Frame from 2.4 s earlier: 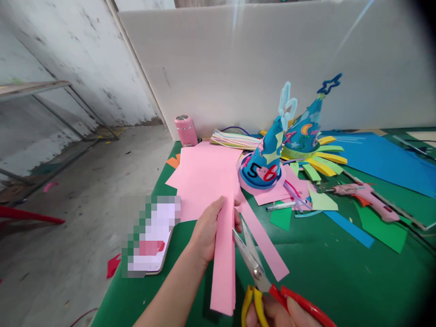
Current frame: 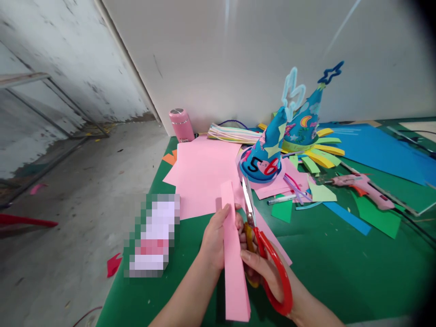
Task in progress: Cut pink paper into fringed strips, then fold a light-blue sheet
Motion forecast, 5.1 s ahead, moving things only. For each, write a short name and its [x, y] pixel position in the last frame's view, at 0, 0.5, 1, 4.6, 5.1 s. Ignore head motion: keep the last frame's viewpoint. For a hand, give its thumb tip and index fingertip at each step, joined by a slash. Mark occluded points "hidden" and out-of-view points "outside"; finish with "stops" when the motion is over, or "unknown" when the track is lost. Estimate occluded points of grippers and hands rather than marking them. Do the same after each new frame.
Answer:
red and yellow handled scissors: [251, 220] [254, 220] [247, 263] hidden [255, 240]
stack of pink paper strips: [233, 252] [229, 244] [221, 233] [234, 246] [235, 246]
left hand: [233, 206]/[240, 209] [223, 203]/[230, 205] [216, 205]/[219, 204] [234, 205]/[235, 221] [237, 206]/[238, 216]
right hand: [240, 248]/[240, 247] [241, 248]/[242, 242] [241, 285]/[247, 264] unknown

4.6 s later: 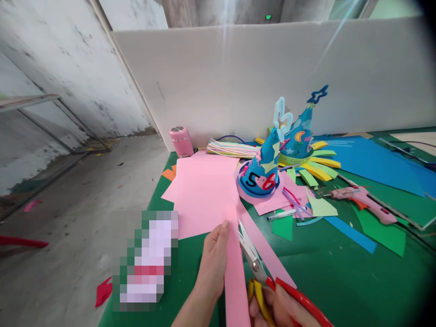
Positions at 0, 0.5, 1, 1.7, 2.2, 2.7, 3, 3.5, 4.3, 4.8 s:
left hand: [233, 224]/[235, 241] [237, 225]/[238, 236] [235, 224]/[237, 238] [237, 227]/[242, 233] [237, 226]/[241, 237] [237, 226]/[237, 243] [238, 224]/[238, 243] [239, 226]/[238, 247] [240, 227]/[241, 249] [239, 227]/[244, 231]

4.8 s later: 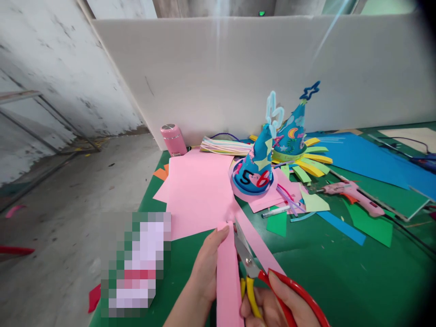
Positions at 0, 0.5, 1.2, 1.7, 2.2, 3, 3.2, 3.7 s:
red and yellow handled scissors: [250, 264] [250, 265] [278, 250] [240, 240] [249, 217] [247, 223] [246, 225] [246, 226]
stack of pink paper strips: [228, 277] [229, 277] [233, 286] [240, 285] [233, 269] [235, 262] [235, 261] [236, 266]
left hand: [232, 227]/[237, 230] [231, 226]/[233, 234] [225, 223]/[232, 227] [220, 222]/[227, 221] [218, 223]/[221, 220] [213, 220]/[222, 216] stops
right hand: [268, 267]/[248, 313] [266, 268]/[252, 315] [271, 284]/[267, 273] [238, 274]/[243, 256] [251, 241]/[251, 230] [237, 252]/[245, 243] [239, 253]/[243, 246] [243, 258]/[249, 251]

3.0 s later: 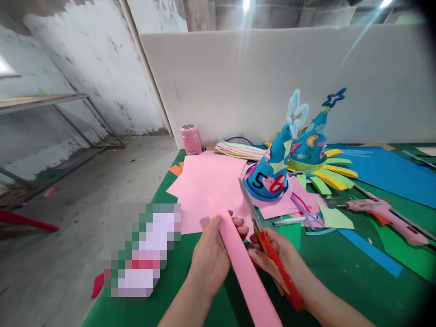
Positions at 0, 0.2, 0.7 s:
right hand: [245, 253]/[254, 246] [248, 253]/[252, 249] [250, 262]/[257, 255]

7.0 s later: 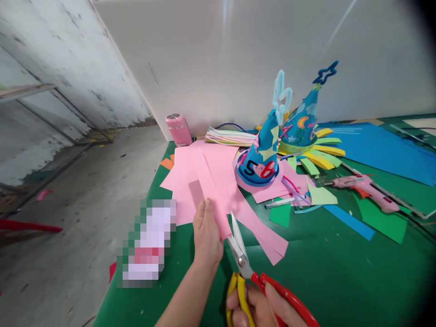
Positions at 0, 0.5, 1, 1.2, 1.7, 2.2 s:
red and yellow handled scissors: [244, 265] [247, 259] [251, 252] [252, 250] [257, 250] [257, 246]
stack of pink paper strips: [212, 194] [215, 196] [224, 200] [227, 202] [230, 209] [235, 226]
left hand: [212, 199]/[217, 200] [215, 200]/[218, 203] [221, 205]/[222, 204] [222, 206]/[221, 203] [226, 212]/[226, 210] [235, 227]/[238, 234]

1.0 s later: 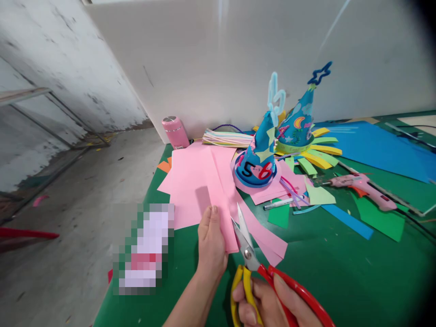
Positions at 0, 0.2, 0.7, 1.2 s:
stack of pink paper strips: [221, 203] [225, 205] [227, 212] [233, 229]
left hand: [218, 208]/[220, 207] [220, 209]/[219, 206] [224, 215]/[224, 213] [233, 231]/[236, 238]

